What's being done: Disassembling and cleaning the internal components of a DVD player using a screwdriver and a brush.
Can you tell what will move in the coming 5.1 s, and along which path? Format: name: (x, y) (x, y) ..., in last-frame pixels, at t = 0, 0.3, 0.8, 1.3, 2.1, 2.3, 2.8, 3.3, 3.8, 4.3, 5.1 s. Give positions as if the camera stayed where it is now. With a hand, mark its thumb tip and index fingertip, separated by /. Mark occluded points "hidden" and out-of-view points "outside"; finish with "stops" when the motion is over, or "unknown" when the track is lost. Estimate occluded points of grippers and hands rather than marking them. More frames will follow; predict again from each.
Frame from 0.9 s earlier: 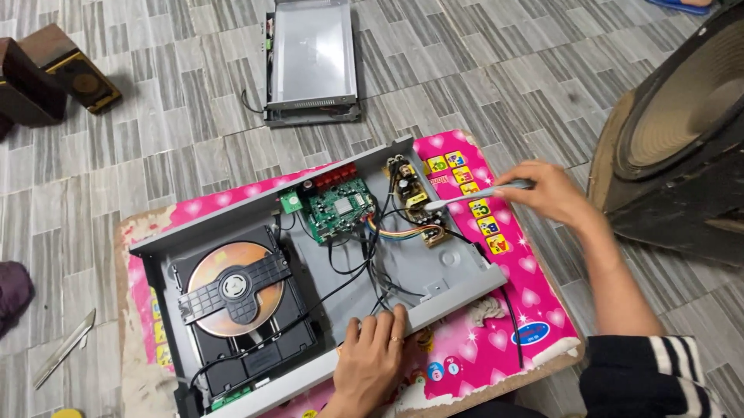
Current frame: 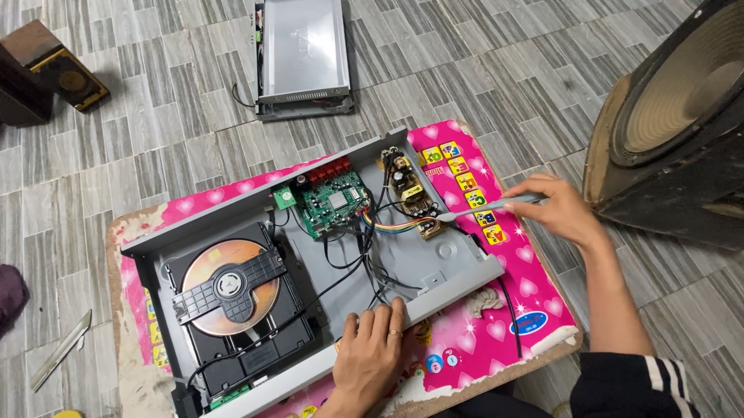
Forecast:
gray toothbrush: (491, 207) (501, 205) (508, 205) (493, 201) (519, 201) (511, 215) (511, 210) (503, 212) (492, 181) (462, 175) (449, 172)
right hand: (510, 211)/(508, 199) (520, 212)/(518, 199) (526, 212)/(526, 197) (514, 204)/(512, 196) (536, 212)/(534, 197) (529, 224)/(528, 206) (526, 216)/(525, 204) (521, 217)/(520, 206) (514, 191)/(514, 178) (484, 180)/(484, 169) (467, 172)/(464, 163)

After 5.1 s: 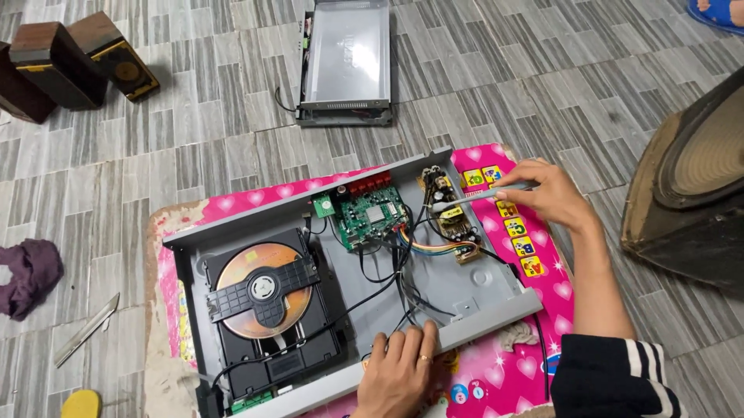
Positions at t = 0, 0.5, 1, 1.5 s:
right hand: (502, 197)/(499, 188) (510, 197)/(508, 186) (518, 202)/(513, 192) (514, 191)/(513, 182)

